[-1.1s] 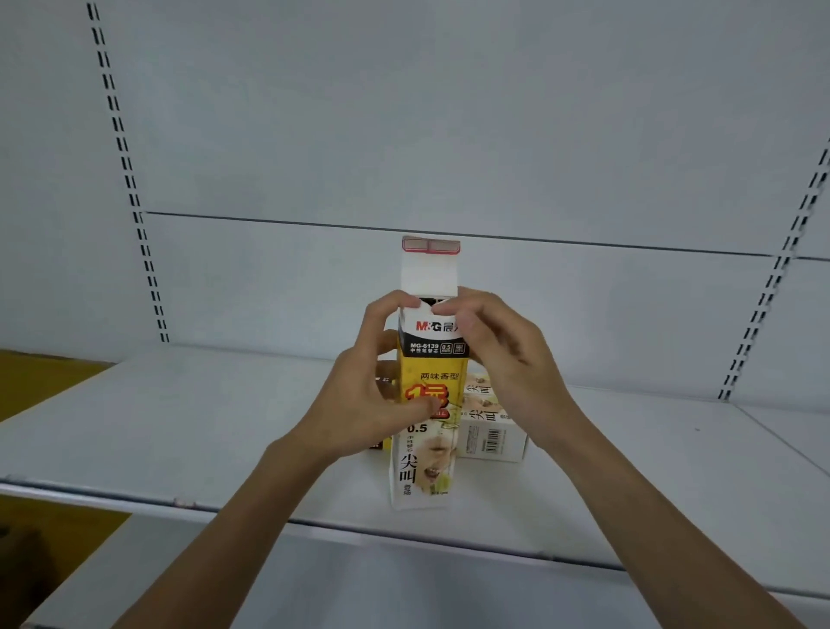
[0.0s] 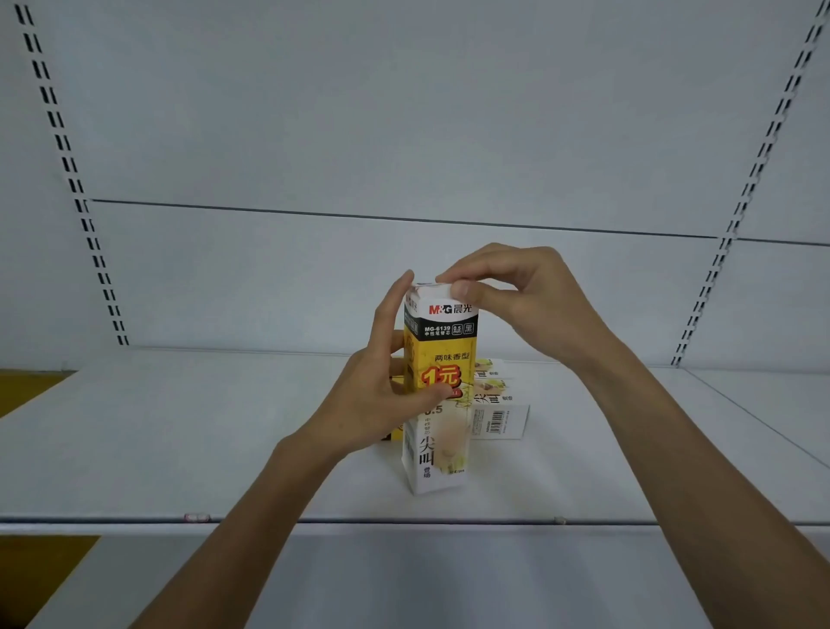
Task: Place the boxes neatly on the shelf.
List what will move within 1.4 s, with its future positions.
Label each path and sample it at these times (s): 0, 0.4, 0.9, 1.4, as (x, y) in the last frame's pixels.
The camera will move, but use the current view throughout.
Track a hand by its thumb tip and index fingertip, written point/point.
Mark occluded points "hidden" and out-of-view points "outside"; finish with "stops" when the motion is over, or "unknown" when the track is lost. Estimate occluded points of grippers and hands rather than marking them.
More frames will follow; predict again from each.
yellow and white M&G pen box: (440, 386) (435, 390) (435, 434) (434, 412)
yellow and white M&G pen box: (488, 407) (488, 407) (488, 407) (426, 372)
yellow and white M&G pen box: (484, 367) (484, 367) (484, 367) (420, 352)
left hand: (458, 384)/(412, 272) (457, 363)/(429, 291) (378, 459)/(334, 423) (392, 437)/(366, 351)
right hand: (448, 282)/(437, 277) (443, 321)/(436, 280) (479, 468)/(486, 372) (482, 445)/(481, 369)

